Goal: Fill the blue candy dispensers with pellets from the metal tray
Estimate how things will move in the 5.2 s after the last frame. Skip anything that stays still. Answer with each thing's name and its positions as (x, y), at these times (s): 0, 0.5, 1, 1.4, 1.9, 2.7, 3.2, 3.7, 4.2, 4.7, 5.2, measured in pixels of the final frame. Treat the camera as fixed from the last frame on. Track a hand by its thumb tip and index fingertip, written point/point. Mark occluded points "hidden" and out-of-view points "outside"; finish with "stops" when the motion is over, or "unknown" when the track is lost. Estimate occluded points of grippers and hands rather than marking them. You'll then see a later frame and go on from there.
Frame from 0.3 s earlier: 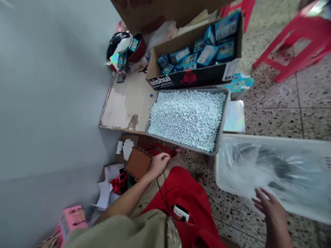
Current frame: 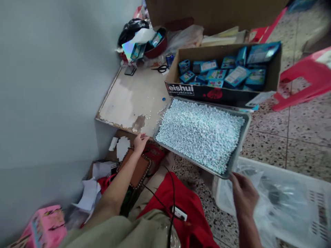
thin black stick: hidden hidden hidden (162, 114) (160, 115) (150, 109) (143, 109) stops
left hand: (148, 137)/(146, 133) (154, 121)/(150, 113) (155, 101)/(156, 97) (153, 123)/(156, 117) (158, 132)/(162, 121) (155, 120)/(159, 119) (151, 127)/(146, 122) (156, 125)/(151, 117) (156, 124)/(151, 117) (152, 120)/(153, 117) (148, 115)/(149, 111)
right hand: (232, 176)/(232, 176) (161, 106)/(161, 107) (159, 110)/(159, 111) (162, 105)/(161, 107) (167, 113)/(167, 111) (161, 112)/(161, 112) (160, 117)/(161, 120) (157, 122)/(159, 120) (158, 118)/(153, 113) (153, 119)/(151, 116) (150, 114)/(148, 112)

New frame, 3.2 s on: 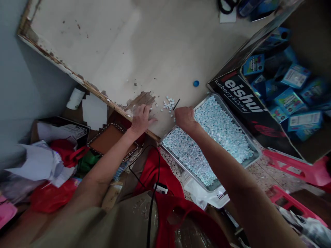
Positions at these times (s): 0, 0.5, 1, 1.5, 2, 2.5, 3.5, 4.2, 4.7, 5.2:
left hand: (158, 119)/(151, 107) (164, 115)/(163, 101) (165, 114)/(162, 100) (161, 107)/(164, 102) (170, 109)/(174, 105) (177, 121)/(181, 119) (159, 113)/(161, 112) (206, 93)/(210, 92) (204, 120)/(205, 113) (164, 108)/(164, 109)
right hand: (181, 115)/(177, 116) (172, 117)/(172, 113) (175, 112)/(169, 97) (166, 109)/(164, 101) (175, 112)/(173, 106) (220, 127)/(218, 127) (168, 96)/(162, 93) (220, 135)/(216, 138) (231, 146)/(227, 145) (228, 169)/(223, 165)

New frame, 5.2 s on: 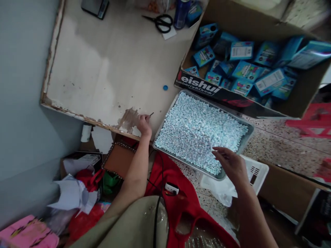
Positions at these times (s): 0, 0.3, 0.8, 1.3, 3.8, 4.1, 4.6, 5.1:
pair of blue candy dispensers: hidden hidden hidden hidden (203, 110) (190, 106) (198, 113) (195, 113)
left hand: (149, 117)/(150, 118) (145, 114)/(146, 116) (144, 143)/(139, 135) (189, 122)/(187, 106) (202, 122)/(201, 102) (187, 117)/(189, 100) (195, 123)/(201, 104) (191, 118)/(202, 107)
right hand: (212, 152)/(212, 150) (228, 163)/(223, 160) (230, 165)/(223, 162) (241, 142)/(232, 141) (234, 114)/(215, 118) (231, 133)/(234, 136) (229, 129)/(225, 130) (250, 122)/(229, 120)

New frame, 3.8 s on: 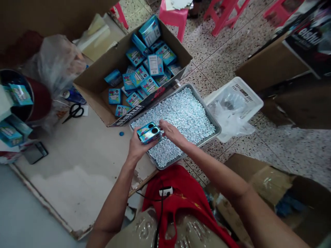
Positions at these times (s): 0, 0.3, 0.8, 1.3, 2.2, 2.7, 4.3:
left hand: (156, 141)/(143, 131) (151, 142)/(138, 135) (158, 138)/(147, 127) (154, 138)/(149, 127) (149, 143)/(146, 132) (151, 142)/(148, 131) (152, 139)/(148, 129)
right hand: (160, 120)/(160, 127) (183, 113)/(188, 109) (177, 115)/(179, 115) (170, 117)/(163, 125) (160, 118)/(164, 113) (163, 120)/(164, 121) (176, 126)/(175, 123)

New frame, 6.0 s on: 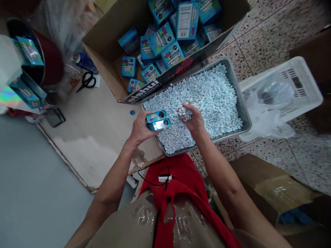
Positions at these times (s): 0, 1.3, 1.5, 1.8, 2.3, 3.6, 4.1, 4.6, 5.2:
pair of blue candy dispensers: (158, 121) (160, 125) (162, 125) (159, 119) (164, 123) (104, 129) (95, 134) stops
small blue round cap: (132, 112) (132, 112) (132, 112) (132, 112) (132, 112) (132, 112) (132, 112) (134, 118) (30, 37)
left hand: (161, 130)/(153, 115) (165, 139)/(157, 117) (166, 138)/(159, 117) (162, 127)/(155, 112) (165, 132)/(163, 116) (116, 128)/(100, 131) (99, 128)/(80, 132) (133, 120)/(132, 115) (32, 42)/(20, 33)
right hand: (184, 104)/(184, 108) (179, 103)/(185, 94) (177, 104)/(181, 100) (185, 99)/(183, 106) (178, 99)/(172, 112) (145, 139)/(143, 140) (160, 128)/(160, 127) (159, 63)/(154, 43) (155, 60)/(155, 41)

